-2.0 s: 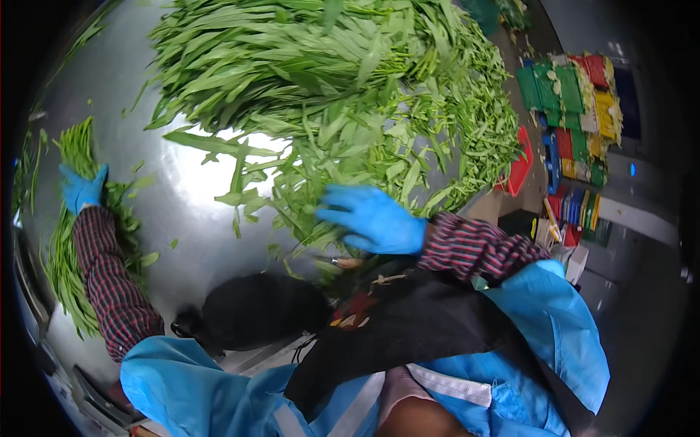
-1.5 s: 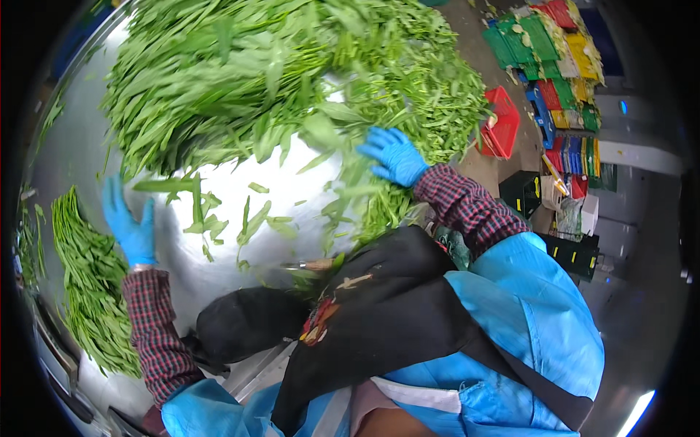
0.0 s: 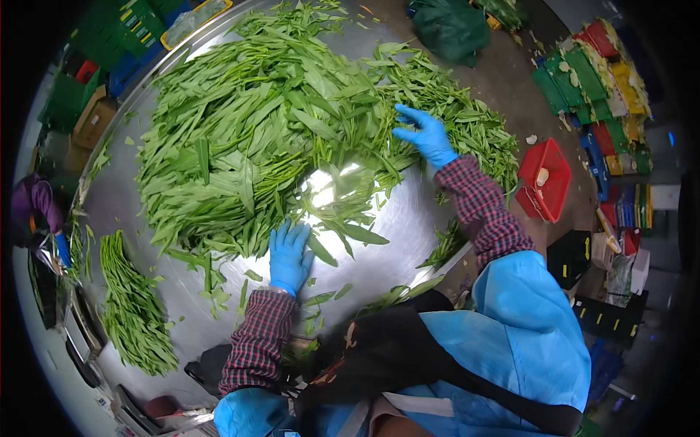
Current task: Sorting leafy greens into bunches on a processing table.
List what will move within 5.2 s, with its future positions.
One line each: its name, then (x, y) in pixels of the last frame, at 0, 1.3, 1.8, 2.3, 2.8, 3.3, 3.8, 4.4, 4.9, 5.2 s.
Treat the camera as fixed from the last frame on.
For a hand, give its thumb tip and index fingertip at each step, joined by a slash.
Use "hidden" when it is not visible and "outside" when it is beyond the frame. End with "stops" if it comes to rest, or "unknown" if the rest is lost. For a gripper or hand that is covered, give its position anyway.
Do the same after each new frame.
bunch of water spinach: (355, 120) (367, 101) (349, 211) (343, 273) (338, 273) (277, 325) (210, 369) (291, 341) (318, 318) (324, 328)
knife with wooden handle: (284, 339) (284, 339) (284, 339) (284, 339) (284, 339) (284, 339) (284, 339) (361, 241) (337, 280) (347, 277)
left hand: (310, 252)/(308, 225) (397, 148)/(383, 140) (371, 259)/(373, 238) (353, 317)/(365, 306) (390, 330)/(396, 310) (330, 343)/(356, 325) (196, 363)/(183, 346) (285, 324)/(277, 297) (317, 296)/(314, 268) (330, 314)/(328, 284)
right hand: (396, 131)/(402, 109) (383, 145)/(377, 136) (368, 263)/(361, 221) (357, 316)/(346, 310) (370, 318)/(353, 295) (336, 361)/(321, 350) (298, 335)/(293, 324) (370, 254)/(360, 243) (347, 286)/(343, 275) (349, 287)/(347, 278)

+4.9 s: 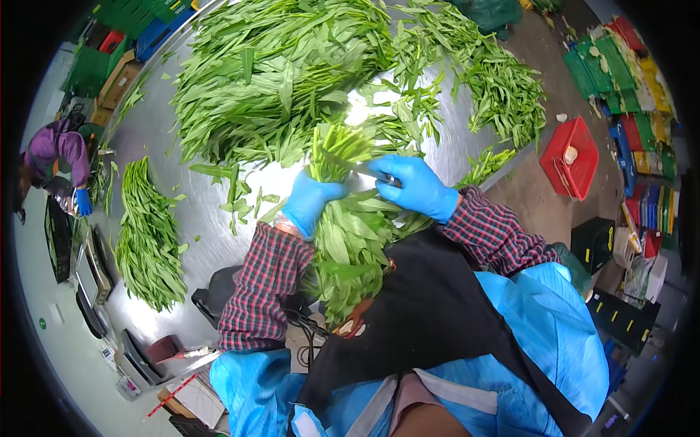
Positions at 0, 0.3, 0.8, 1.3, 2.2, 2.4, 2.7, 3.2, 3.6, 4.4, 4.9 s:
bunch of water spinach: (346, 219) (352, 227) (341, 232) (341, 222) (356, 234) (361, 232) (364, 235) (354, 229) (342, 184) (404, 151) (413, 161)
knife with wooden handle: (370, 173) (380, 175) (401, 152) (394, 138) (359, 195) (371, 192) (373, 194) (428, 138) (424, 140) hidden hidden
left hand: (348, 191)/(347, 166) (360, 209)/(360, 179) (348, 208)/(347, 171) (346, 205)/(343, 177) (360, 210)/(356, 183) (358, 213)/(351, 190) (362, 220)/(355, 197) (359, 215)/(347, 180) (343, 159)/(323, 134) (349, 205)/(332, 173) (365, 194)/(345, 166)
right hand: (379, 185)/(375, 174) (381, 190)/(379, 183) (421, 173)/(404, 149) (418, 147)/(405, 128) (397, 194)/(386, 183) (408, 195)/(398, 183) (411, 193)/(402, 182) (440, 152)/(431, 130) (370, 235)/(349, 158) (456, 157)/(423, 122) (452, 144)/(415, 123)

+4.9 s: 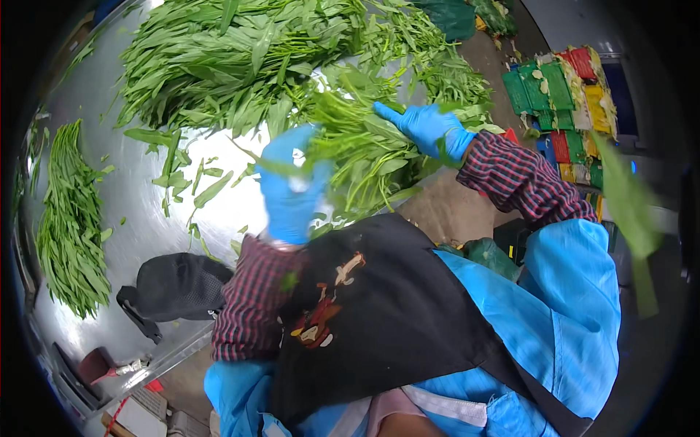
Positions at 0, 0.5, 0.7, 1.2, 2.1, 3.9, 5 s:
bunch of water spinach: (372, 142) (362, 143) (363, 148) (357, 148) (343, 145) (352, 170) (357, 153)
left hand: (329, 168)/(316, 133) (313, 173)/(310, 161) (327, 183)/(322, 165) (308, 203)/(310, 176) (313, 177)/(315, 157) (283, 197)/(276, 185) (295, 177)/(312, 163)
right hand: (413, 128)/(379, 104) (421, 123)/(376, 93) (422, 126)/(376, 97) (415, 128)/(365, 103) (406, 107)/(357, 90) (389, 129)/(340, 122) (417, 100)/(364, 88)

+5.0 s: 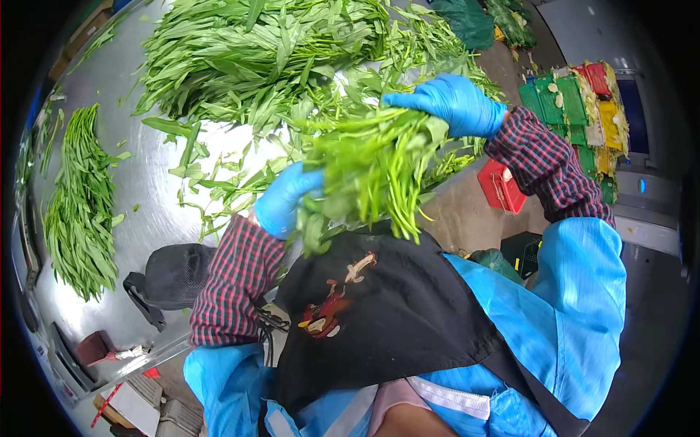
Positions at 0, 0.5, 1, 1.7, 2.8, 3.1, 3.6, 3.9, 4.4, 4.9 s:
bunch of water spinach: (377, 158) (388, 131) (384, 133) (372, 129) (399, 181) (404, 189) (403, 198) (418, 203) (415, 208) (419, 211)
left hand: (316, 176)/(333, 164) (274, 154)/(283, 155) (325, 187)/(324, 163) (356, 184)/(352, 172) (272, 167)/(281, 146) (313, 183)/(305, 160) (318, 223)/(331, 192) (296, 192)/(305, 180) (337, 181)/(343, 161) (296, 205)/(292, 172)
right hand: (438, 111)/(388, 96) (443, 112)/(400, 92) (425, 120)/(405, 95) (422, 130)/(404, 107) (439, 228)/(419, 221) (444, 236)/(425, 230) (450, 242)/(434, 239) (453, 240)/(437, 239) (452, 246)/(439, 244) (460, 244)/(450, 244)

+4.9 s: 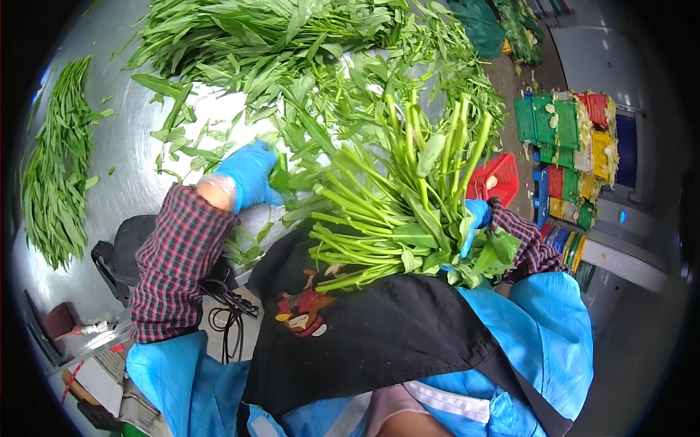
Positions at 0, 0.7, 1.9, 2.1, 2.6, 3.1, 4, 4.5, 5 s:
bunch of water spinach: (410, 208) (408, 208) (415, 217) (403, 214) (405, 184) (414, 182) (408, 219) (384, 237) (310, 164)
left hand: (286, 183)/(287, 148) (326, 179)/(341, 165) (328, 168)/(340, 172) (271, 111)/(279, 114) (349, 162)/(370, 112) (248, 124)/(257, 120) (295, 233)/(305, 220) (420, 221)/(431, 170) (341, 233)/(346, 209)
right hand: (446, 247)/(436, 245) (446, 249)/(440, 249) (448, 253)/(431, 248) (453, 255)/(423, 250) (448, 204)/(419, 208) (448, 229)/(422, 234) (446, 252)/(415, 246) (444, 253)/(405, 243) (392, 130)/(389, 90)

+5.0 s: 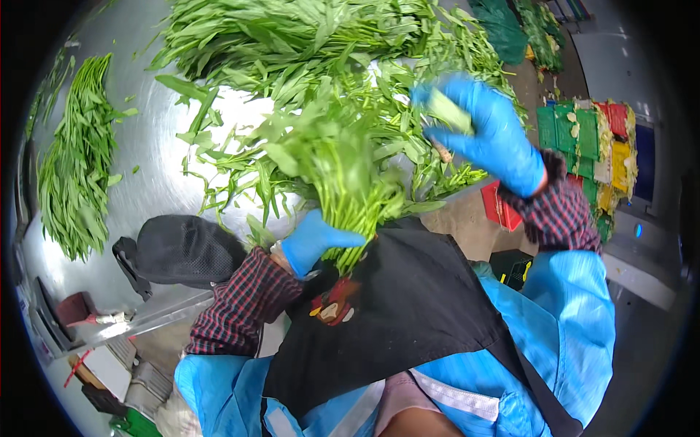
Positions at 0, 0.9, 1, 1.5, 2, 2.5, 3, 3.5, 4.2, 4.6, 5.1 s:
bunch of water spinach: (339, 175) (367, 126) (383, 119) (429, 115) (384, 187) (368, 183) (392, 149) (258, 160) (95, 197) (83, 123) (119, 99)
left hand: (366, 245)/(372, 220) (383, 225)/(382, 212) (379, 219)/(382, 216) (349, 191)/(359, 187) (291, 140)/(294, 118) (238, 112)/(284, 92) (163, 89)/(215, 55) (295, 241)/(357, 222) (93, 194)/(80, 161) (64, 114)/(63, 111) (94, 89)/(89, 106)
right hand: (422, 149)/(421, 109) (372, 220)/(350, 181) (377, 211)/(357, 178) (396, 176)/(382, 151) (393, 229)/(373, 203) (383, 200)/(364, 170) (371, 189)/(353, 161) (310, 265)/(287, 252) (195, 162)/(194, 167) (235, 177)/(226, 180) (243, 163)/(235, 163)

